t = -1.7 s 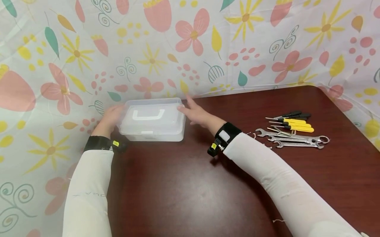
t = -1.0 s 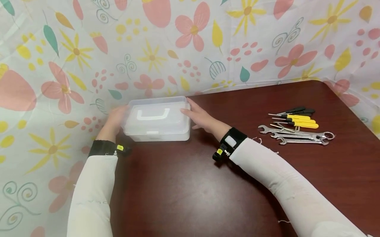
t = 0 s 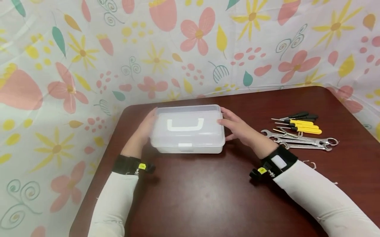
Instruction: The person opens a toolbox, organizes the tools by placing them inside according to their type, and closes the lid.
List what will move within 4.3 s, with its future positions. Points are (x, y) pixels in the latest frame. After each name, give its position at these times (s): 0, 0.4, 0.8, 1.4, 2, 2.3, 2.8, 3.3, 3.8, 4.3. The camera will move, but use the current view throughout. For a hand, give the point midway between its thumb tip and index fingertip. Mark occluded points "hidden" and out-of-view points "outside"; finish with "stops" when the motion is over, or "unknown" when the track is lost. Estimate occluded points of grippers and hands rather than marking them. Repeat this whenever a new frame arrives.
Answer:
translucent white plastic toolbox: (188, 129) (205, 132) (214, 134) stops
left hand: (162, 110) (177, 114) (185, 115) unknown
right hand: (224, 114) (243, 116) (252, 115) (252, 115) (225, 153) (218, 160) (217, 162) (223, 158) stops

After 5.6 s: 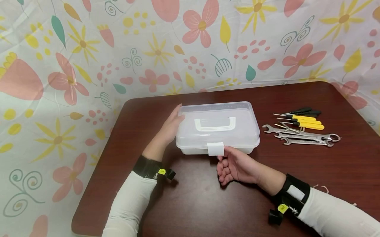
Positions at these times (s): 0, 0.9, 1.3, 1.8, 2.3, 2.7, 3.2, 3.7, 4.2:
right hand: (227, 155) (224, 168) (225, 170) (230, 173) (231, 172) (232, 173) (232, 179) (238, 172) (261, 118)

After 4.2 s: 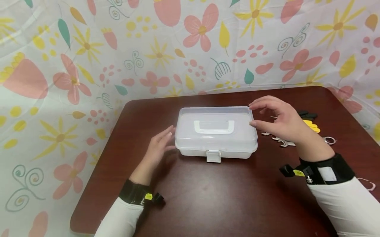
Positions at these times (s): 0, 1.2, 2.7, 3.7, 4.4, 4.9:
translucent white plastic toolbox: (216, 132) (216, 131) (215, 132) (213, 135) (215, 137) (214, 144)
right hand: (257, 119) (248, 130) (251, 118) (250, 127) (258, 110) (250, 120)

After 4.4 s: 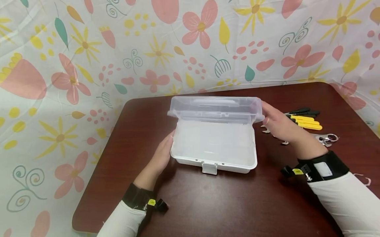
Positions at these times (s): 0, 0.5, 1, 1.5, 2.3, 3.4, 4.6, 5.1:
translucent white plastic toolbox: (214, 136) (214, 143) (215, 145) (214, 145) (216, 142) (217, 136) (219, 133) (218, 132)
left hand: (180, 132) (182, 134) (184, 135) (184, 135) (186, 138) (181, 138) (186, 136) (186, 136)
right hand: (258, 108) (251, 118) (253, 143) (254, 139) (256, 129) (259, 102) (258, 97) (252, 103)

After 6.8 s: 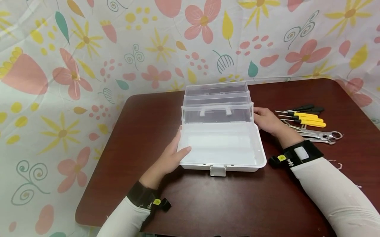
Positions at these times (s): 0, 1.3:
left hand: (191, 136) (185, 131)

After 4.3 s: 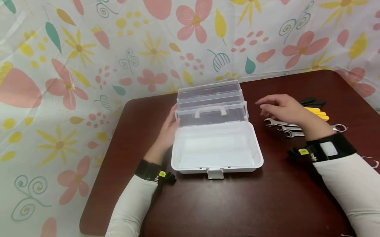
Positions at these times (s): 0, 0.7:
right hand: (266, 105) (296, 102)

